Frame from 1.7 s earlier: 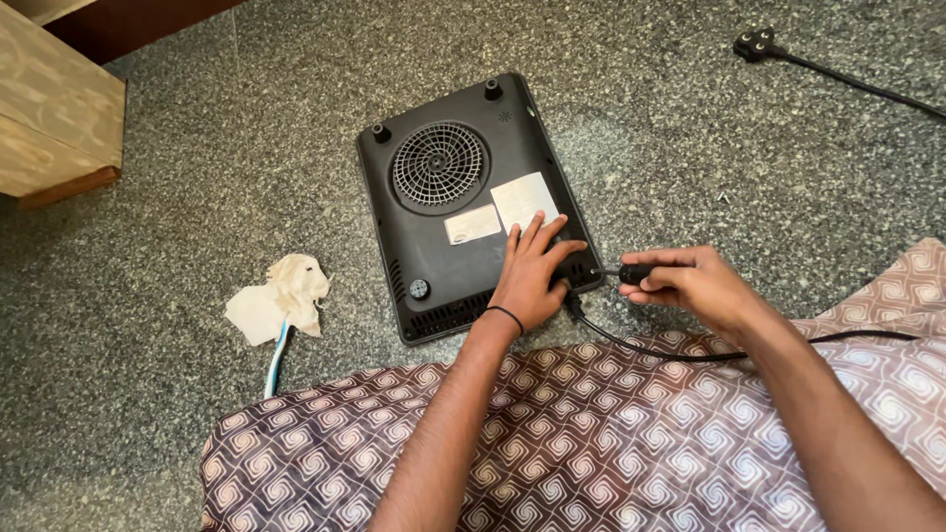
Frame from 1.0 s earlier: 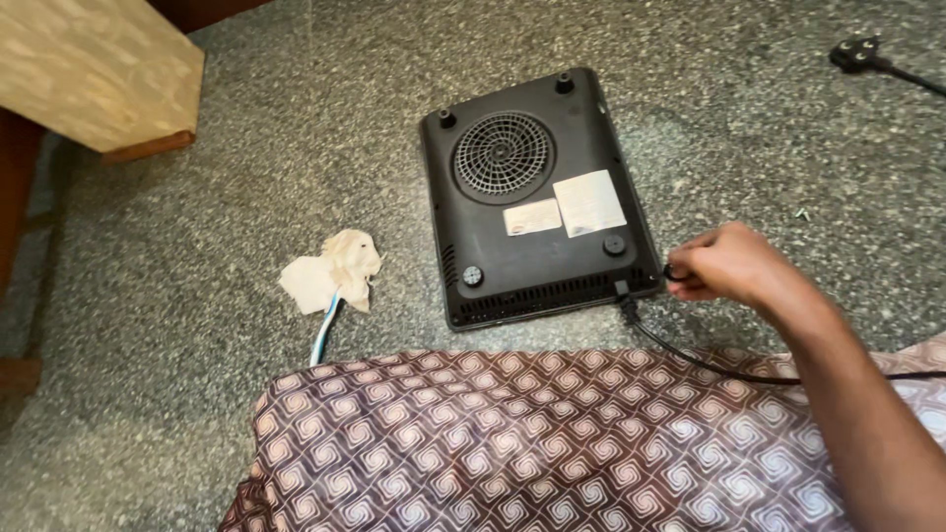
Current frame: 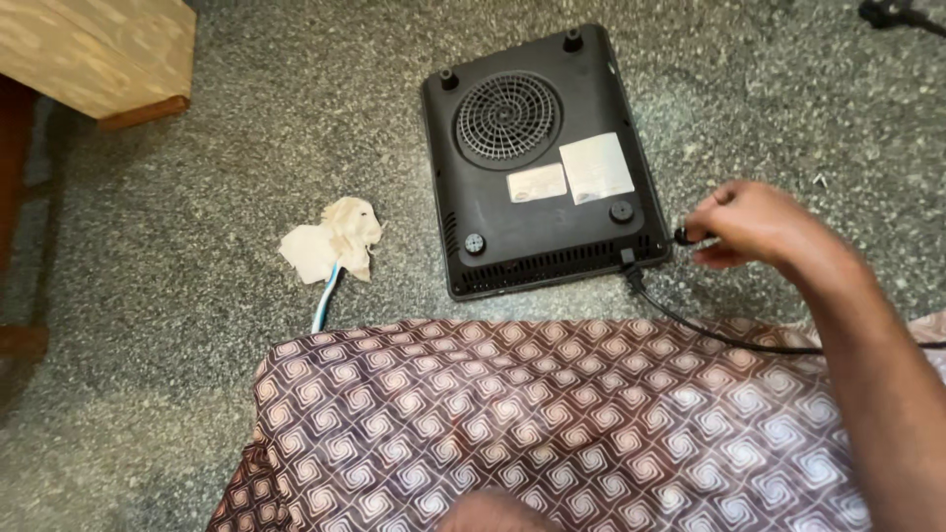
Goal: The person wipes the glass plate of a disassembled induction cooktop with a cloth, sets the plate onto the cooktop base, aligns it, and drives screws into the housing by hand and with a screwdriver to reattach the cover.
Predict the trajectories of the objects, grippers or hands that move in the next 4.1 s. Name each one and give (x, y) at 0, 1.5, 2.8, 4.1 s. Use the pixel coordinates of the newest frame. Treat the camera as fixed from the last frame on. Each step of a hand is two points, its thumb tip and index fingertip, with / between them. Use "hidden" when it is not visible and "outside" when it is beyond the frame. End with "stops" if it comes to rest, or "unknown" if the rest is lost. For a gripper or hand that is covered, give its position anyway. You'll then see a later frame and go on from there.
black-handled screwdriver: (683, 236) (684, 211) (680, 209) (676, 209)
left hand: (726, 228)/(727, 248) (659, 254)/(659, 222) (579, 193)/(557, 161) (689, 215)/(678, 199)
right hand: (688, 223)/(688, 228) (660, 225)/(669, 199) (666, 227)/(672, 197) (659, 243)/(676, 195)

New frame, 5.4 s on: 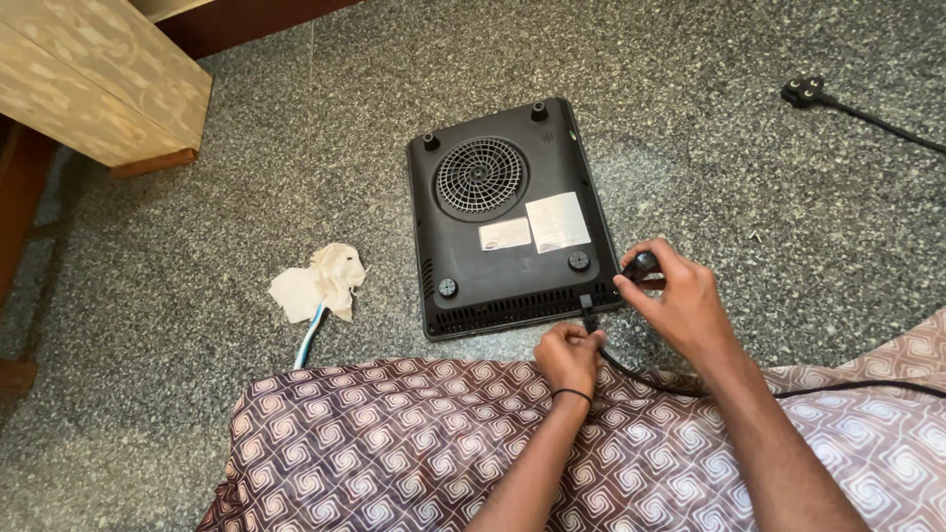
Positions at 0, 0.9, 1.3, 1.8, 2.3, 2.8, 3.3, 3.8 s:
black-handled screwdriver: (639, 267) (641, 266) (639, 275) (639, 274) (647, 265) (656, 274) (645, 282) (647, 279)
black power cord with plug: (680, 392) (675, 389) (675, 389) (651, 386) (670, 387) (638, 370) stops
left hand: (600, 333)/(589, 339) (603, 337)/(583, 334) (591, 333)/(585, 330) (601, 341)/(592, 339) (599, 333)/(593, 334) (518, 318)/(523, 316) (545, 312)/(529, 274) (543, 313)/(529, 279)
right hand: (622, 281)/(631, 262) (624, 279)/(633, 259) (617, 291)/(623, 273) (617, 291)/(623, 273) (625, 283)/(632, 267) (637, 284)/(647, 291) (618, 292)/(631, 300) (620, 289)/(631, 298)

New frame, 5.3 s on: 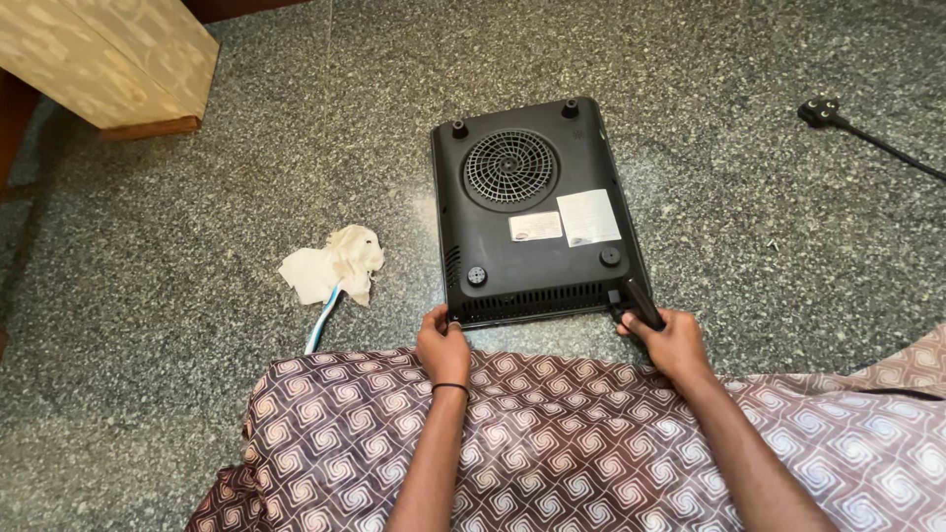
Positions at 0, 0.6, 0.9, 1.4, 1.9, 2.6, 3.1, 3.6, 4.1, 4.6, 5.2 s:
black induction cooktop housing: (537, 214) (537, 214) (536, 213) (538, 216) (536, 216) (534, 213) (541, 209) (542, 203) (544, 197) (544, 181) (539, 160)
black-handled screwdriver: (646, 309) (653, 305) (651, 306) (703, 275) (717, 265) (727, 264) stops
black power cord with plug: (650, 362) (650, 362) (650, 362) (650, 362) (650, 362) (650, 362) (650, 362) (753, 376) (771, 369) (782, 358) (828, 346)
left hand: (454, 323)/(445, 308) (454, 322)/(446, 308) (456, 321)/(446, 307) (524, 312)/(519, 281) (608, 272)/(607, 250) (607, 265)/(602, 250) (575, 288)/(611, 230) (574, 280)/(613, 213) (571, 281)/(618, 192) (573, 261)/(623, 164) (572, 233)/(621, 136)
right hand: (626, 321)/(628, 320) (633, 314)/(631, 326) (628, 320)/(632, 323) (675, 294)/(690, 268) (653, 293)/(660, 276) (657, 290)/(643, 284) (661, 290)/(650, 276) (642, 310)/(652, 300) (638, 303)/(646, 283) (652, 293)/(649, 270) (670, 272)/(670, 249)

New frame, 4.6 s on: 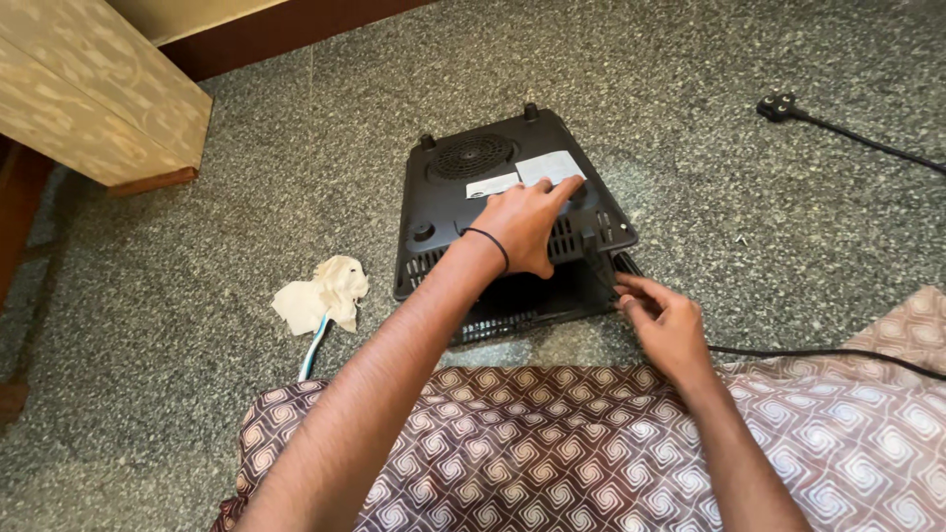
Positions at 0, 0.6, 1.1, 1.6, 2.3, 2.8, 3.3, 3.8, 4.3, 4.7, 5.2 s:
black induction cooktop housing: (506, 199) (498, 180) (504, 190) (509, 197) (508, 202) (509, 203) (511, 209) stops
black power cord with plug: (739, 352) (758, 336) (741, 364) (731, 378) (730, 378) (728, 376) (729, 374) (718, 359) (717, 363) (715, 370) (708, 377)
left hand: (542, 272)/(578, 176) (536, 246)/(572, 151) (544, 259)/(576, 164) (544, 276)/(577, 179) (544, 286)/(580, 187) (544, 283)/(580, 186) (544, 288)/(579, 200) stops
right hand: (625, 297)/(621, 274) (631, 276)/(630, 253) (603, 275)/(603, 256) (598, 280)/(594, 270) (604, 292)/(600, 277) (604, 294)/(597, 280) (591, 289)/(583, 298) (591, 287)/(604, 276) (591, 293)/(603, 279) (595, 290)/(602, 278) (597, 296)/(590, 285)

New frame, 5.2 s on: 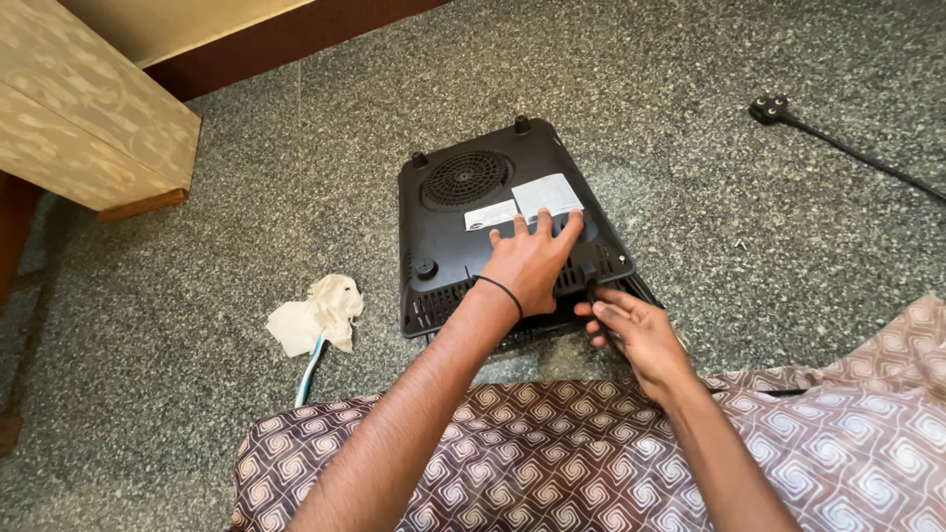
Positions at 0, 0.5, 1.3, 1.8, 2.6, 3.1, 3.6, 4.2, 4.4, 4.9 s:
black induction cooktop housing: (507, 225) (506, 228) (509, 235) (503, 244) stops
black-handled screwdriver: (646, 296) (646, 296) (646, 296) (646, 296) (646, 296) (631, 263) (623, 257) (664, 239) (655, 248) (636, 258)
black power cord with plug: (715, 390) (614, 349) (617, 351) (611, 371) (616, 345) (638, 390) stops
left hand: (542, 297)/(575, 212) (541, 297)/(574, 217) (553, 310)/(575, 236) (560, 305)/(576, 266) (593, 308)/(583, 268) (589, 309)/(574, 265) stops
right hand: (597, 307)/(589, 295) (606, 310)/(601, 297) (614, 312)/(601, 306) (599, 339)/(594, 333) (601, 342)/(601, 332) (656, 307)/(652, 296) (637, 303)/(641, 280) (667, 260)/(685, 244) (655, 261)/(677, 241) (639, 270)/(658, 244)

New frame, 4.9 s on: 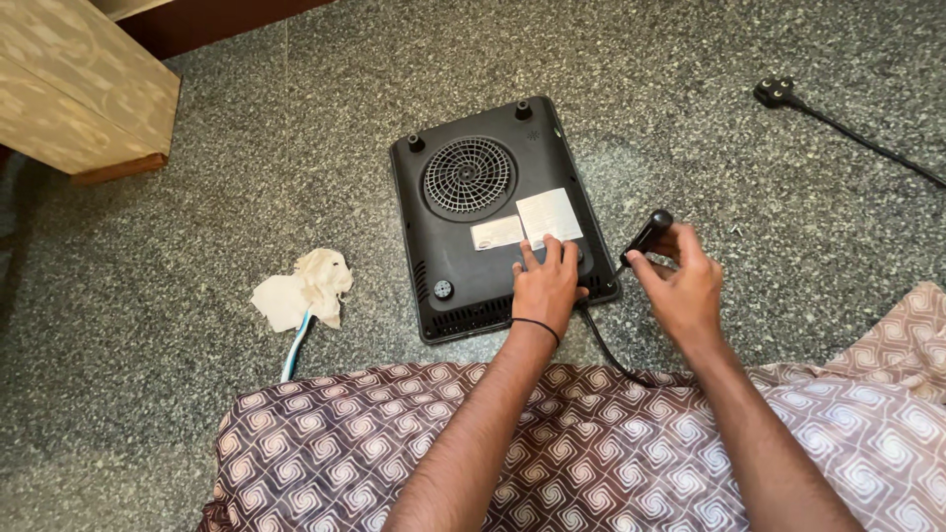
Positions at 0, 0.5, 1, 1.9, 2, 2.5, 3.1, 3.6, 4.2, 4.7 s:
black-handled screwdriver: (641, 244) (618, 249) (627, 253) (630, 262) (631, 262) (632, 266) hidden hidden hidden hidden
left hand: (583, 293)/(563, 244) (581, 291)/(564, 245) (582, 292)/(563, 246) (583, 292)/(564, 244) (583, 291)/(564, 244) (583, 290)/(565, 244) (583, 289)/(566, 244) (583, 289)/(567, 243) (586, 291)/(558, 242) (601, 309)/(602, 315)
right hand: (632, 254)/(652, 228) (597, 260)/(608, 218) (613, 244)/(631, 230) (623, 249)/(621, 244) (608, 251)/(621, 239) (646, 269)/(636, 250) (599, 290)/(626, 258) (621, 260)/(591, 247) (614, 259)/(586, 254) (616, 258)/(583, 251)

